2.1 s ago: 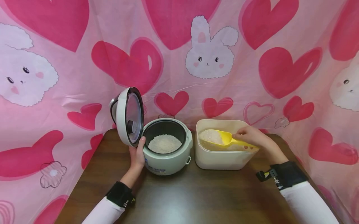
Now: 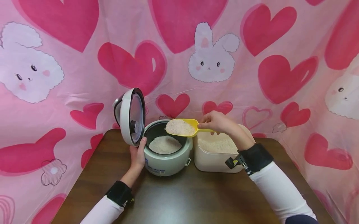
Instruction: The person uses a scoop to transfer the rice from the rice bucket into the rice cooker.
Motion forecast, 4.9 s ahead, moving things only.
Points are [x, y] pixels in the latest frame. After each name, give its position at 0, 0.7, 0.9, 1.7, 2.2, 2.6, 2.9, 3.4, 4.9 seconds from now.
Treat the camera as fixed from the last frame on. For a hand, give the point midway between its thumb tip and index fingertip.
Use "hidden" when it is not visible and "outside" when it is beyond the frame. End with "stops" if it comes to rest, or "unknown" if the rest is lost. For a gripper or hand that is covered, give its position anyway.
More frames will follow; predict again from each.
yellow plastic scoop: [191, 128] [190, 126] [189, 126] [187, 126] [187, 124] [186, 123] [185, 124] [183, 125] [242, 139]
right hand: [199, 127] [197, 127] [196, 127] [194, 126] [194, 125] [193, 126] [193, 127] [194, 129] [250, 140]

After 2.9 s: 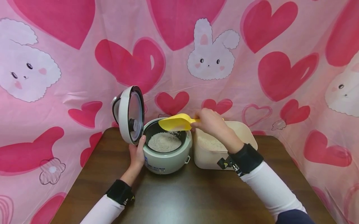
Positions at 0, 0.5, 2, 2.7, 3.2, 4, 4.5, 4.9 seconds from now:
yellow plastic scoop: [184, 122] [183, 123] [241, 137] [236, 144] [229, 145] [221, 145] [220, 144] [222, 140]
right hand: [192, 125] [194, 128] [250, 138] [242, 143] [234, 146] [225, 146] [225, 144] [229, 140]

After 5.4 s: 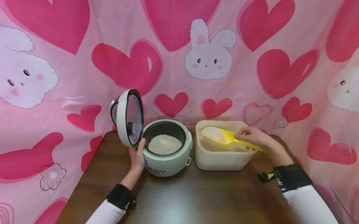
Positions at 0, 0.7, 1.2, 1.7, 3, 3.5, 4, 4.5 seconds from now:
yellow plastic scoop: [228, 138] [228, 135] [219, 132] [202, 130] [190, 125] [189, 125] [187, 125] [186, 125]
right hand: [237, 139] [237, 138] [228, 135] [211, 133] [199, 126] [197, 125] [195, 125] [193, 126]

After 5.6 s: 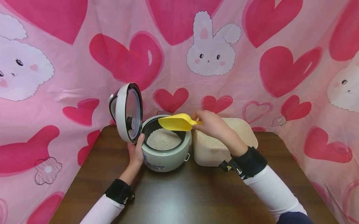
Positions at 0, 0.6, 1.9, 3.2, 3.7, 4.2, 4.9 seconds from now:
yellow plastic scoop: [185, 122] [200, 127] [234, 135] [236, 139] [227, 140] [220, 139] [221, 136]
right hand: [193, 124] [209, 131] [246, 142] [244, 139] [233, 140] [229, 139] [235, 136]

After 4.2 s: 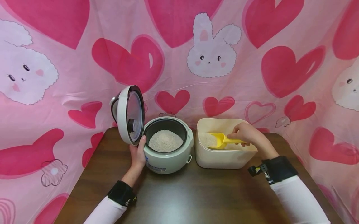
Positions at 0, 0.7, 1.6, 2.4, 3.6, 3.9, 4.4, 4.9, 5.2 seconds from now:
yellow plastic scoop: [222, 140] [223, 137] [230, 132] [206, 129] [189, 127] [187, 126] [183, 123] [185, 125] [192, 126]
right hand: [231, 140] [237, 138] [248, 137] [223, 131] [199, 130] [197, 129] [193, 129] [198, 129] [207, 130]

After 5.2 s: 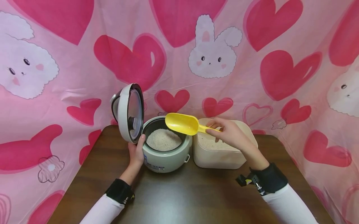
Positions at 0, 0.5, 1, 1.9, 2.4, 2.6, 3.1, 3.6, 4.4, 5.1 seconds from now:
yellow plastic scoop: [192, 126] [212, 127] [237, 128] [240, 141] [235, 143] [230, 143] [223, 142] [218, 141] [223, 138] [232, 136]
right hand: [207, 130] [228, 133] [251, 133] [248, 143] [242, 143] [237, 144] [232, 143] [227, 141] [237, 140] [248, 140]

